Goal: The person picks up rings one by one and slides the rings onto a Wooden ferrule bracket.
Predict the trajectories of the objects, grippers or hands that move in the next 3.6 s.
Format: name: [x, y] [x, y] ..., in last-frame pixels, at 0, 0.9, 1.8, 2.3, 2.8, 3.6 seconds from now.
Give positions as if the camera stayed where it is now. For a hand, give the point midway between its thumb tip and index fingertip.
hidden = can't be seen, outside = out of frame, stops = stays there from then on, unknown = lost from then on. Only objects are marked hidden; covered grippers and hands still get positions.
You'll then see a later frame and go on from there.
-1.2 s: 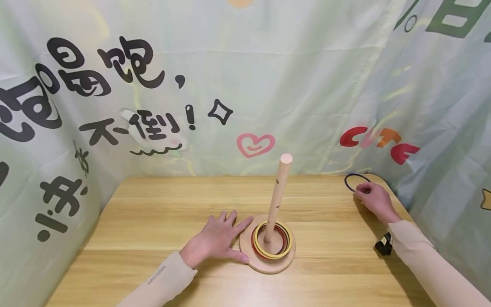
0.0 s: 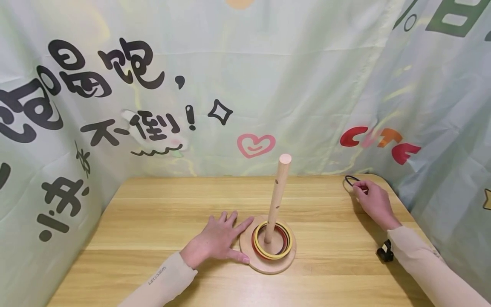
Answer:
blue plastic ring: [356, 183] [338, 196] [329, 177] [295, 177] [276, 211] [275, 239]
right hand: [360, 187] [353, 187] [347, 165] [315, 165] [293, 198] [290, 228]

